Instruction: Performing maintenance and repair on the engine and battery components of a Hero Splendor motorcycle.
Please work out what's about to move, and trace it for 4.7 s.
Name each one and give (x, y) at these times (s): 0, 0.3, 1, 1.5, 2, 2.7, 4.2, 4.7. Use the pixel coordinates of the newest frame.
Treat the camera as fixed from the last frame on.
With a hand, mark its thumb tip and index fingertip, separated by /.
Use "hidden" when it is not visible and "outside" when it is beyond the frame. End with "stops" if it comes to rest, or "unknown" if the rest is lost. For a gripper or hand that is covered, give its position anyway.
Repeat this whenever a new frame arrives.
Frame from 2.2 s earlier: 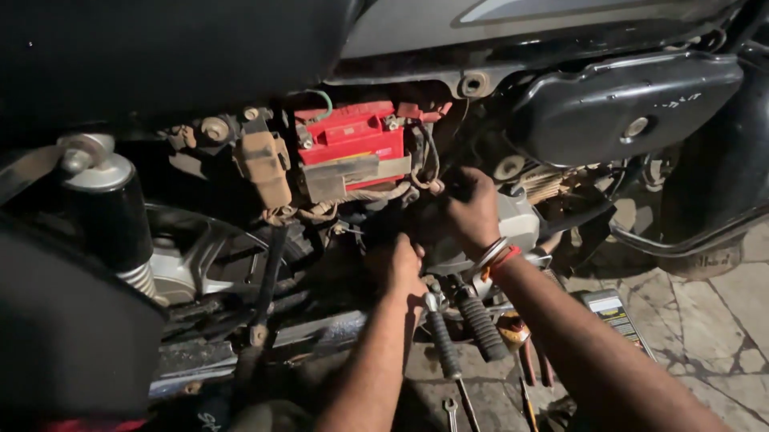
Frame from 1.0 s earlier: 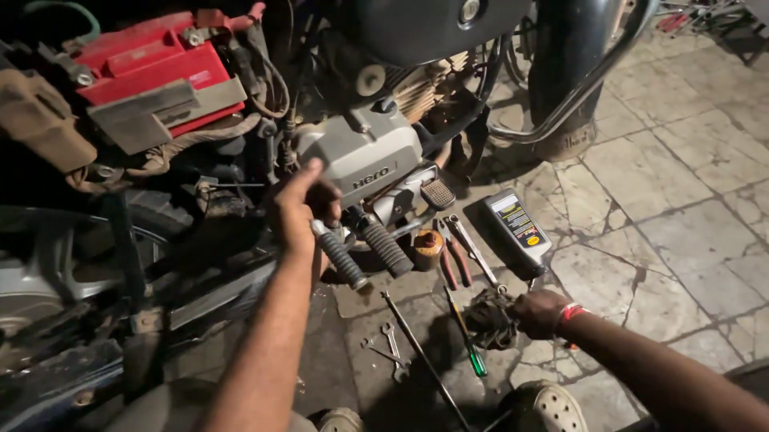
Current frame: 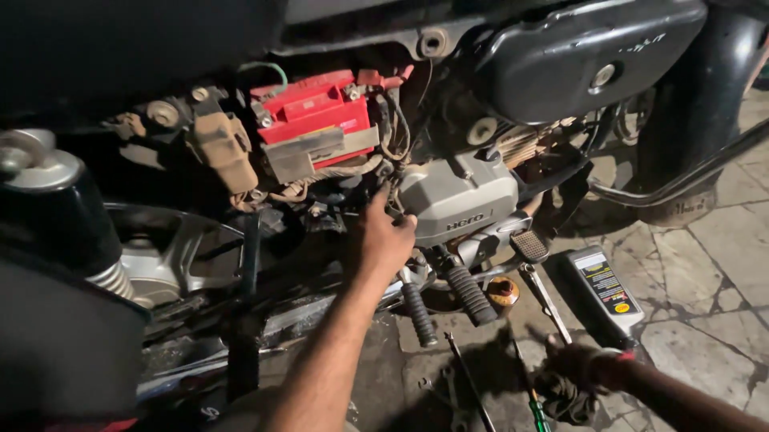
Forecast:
red-handled pliers: (539, 338) (544, 401) (452, 223) (449, 212) (446, 202) (511, 219) (457, 208) (446, 215)
left hand: (414, 218)/(390, 184) (411, 221)/(387, 187) (368, 185)/(392, 193) (372, 181)/(392, 191) (377, 181)/(395, 193) (381, 182)/(384, 210) (379, 181)/(382, 189) (379, 180)/(387, 193)
right hand: (548, 360)/(542, 352) (588, 418)/(590, 420) (452, 257)/(418, 247) (452, 227)/(423, 245) (440, 233)/(434, 265) (515, 273)/(512, 260) (452, 219)/(429, 242) (429, 246)/(437, 268)

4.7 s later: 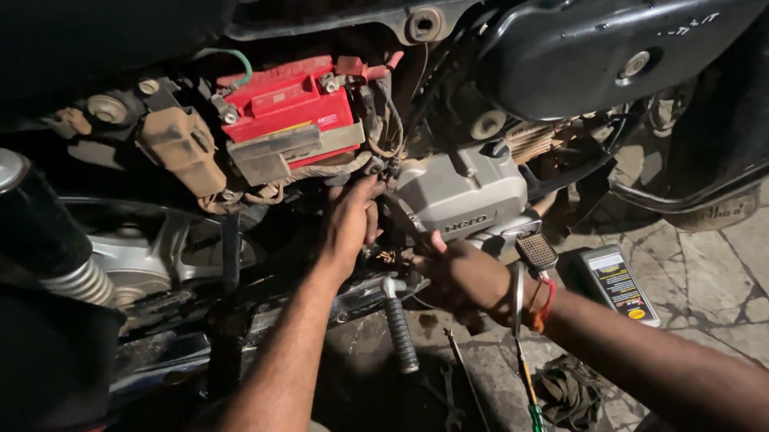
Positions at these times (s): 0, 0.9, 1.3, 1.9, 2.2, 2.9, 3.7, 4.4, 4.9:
red-handled pliers: (422, 239) (419, 234) (421, 236) (430, 240) (451, 258) (458, 270) (448, 259) (428, 243) (424, 240)
left hand: (368, 177)/(377, 191) (437, 229)/(434, 234) (441, 238)/(435, 251) (392, 203)/(386, 215) (392, 201)/(375, 194) (390, 188)/(386, 185) (396, 189)/(383, 186) (357, 183)/(388, 192) (361, 181)/(389, 195)
right hand: (421, 250)/(429, 274) (438, 272)/(448, 259) (430, 281)/(451, 263) (448, 248)/(446, 280) (476, 253)/(449, 267) (480, 280)/(467, 280) (463, 262)/(451, 280) (448, 244)/(412, 256) (445, 230)/(411, 254)

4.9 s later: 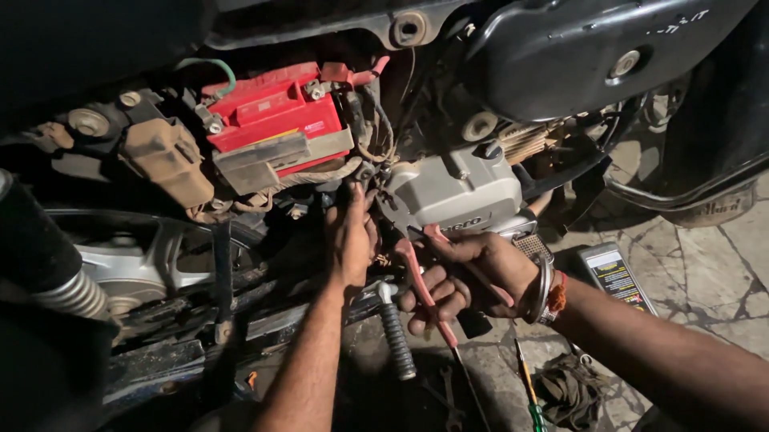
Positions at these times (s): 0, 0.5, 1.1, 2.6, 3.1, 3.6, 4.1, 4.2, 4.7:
red-handled pliers: (418, 242) (421, 239) (419, 248) (473, 388) (451, 373) hidden hidden hidden hidden
kick-start lever with ribbed rubber grip: (396, 340) (396, 340) (396, 340) (485, 178) (477, 167) stops
left hand: (355, 184)/(384, 197) (357, 183)/(387, 192) (413, 206)/(405, 227) (474, 186)/(458, 182) (383, 200)/(372, 207) (389, 175)/(383, 189) (361, 181)/(376, 196) (358, 180)/(379, 190) (342, 177)/(357, 186)
right hand: (439, 232)/(406, 257) (436, 228)/(410, 256) (414, 265)/(418, 294) (496, 427)/(500, 411) (473, 402)/(470, 389) unknown

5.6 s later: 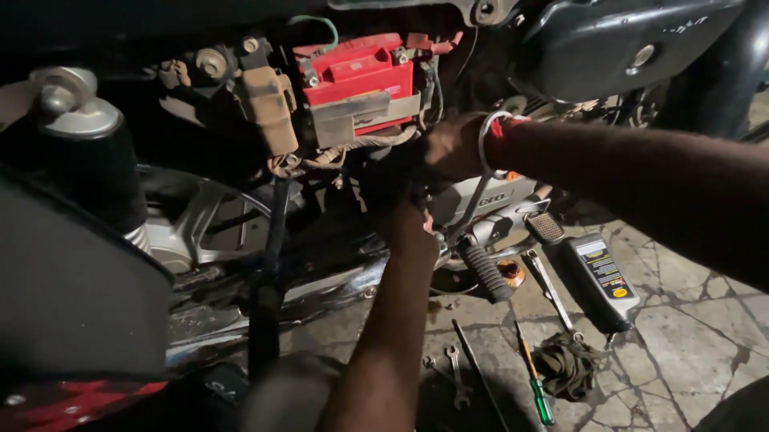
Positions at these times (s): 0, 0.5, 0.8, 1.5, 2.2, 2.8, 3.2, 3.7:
left hand: (401, 190)/(411, 206) (409, 192)/(420, 208) (414, 172)/(426, 187) (424, 174)/(423, 178) (408, 188)/(400, 197) (417, 172)/(419, 192) (414, 173)/(414, 202) (418, 170)/(410, 193)
right hand: (431, 163)/(456, 170) (430, 173)/(447, 166) (437, 173)/(435, 162) (450, 139)/(457, 112) (426, 132)/(447, 129) (451, 254)/(457, 232) (445, 221)/(444, 171) (434, 221)/(439, 177)

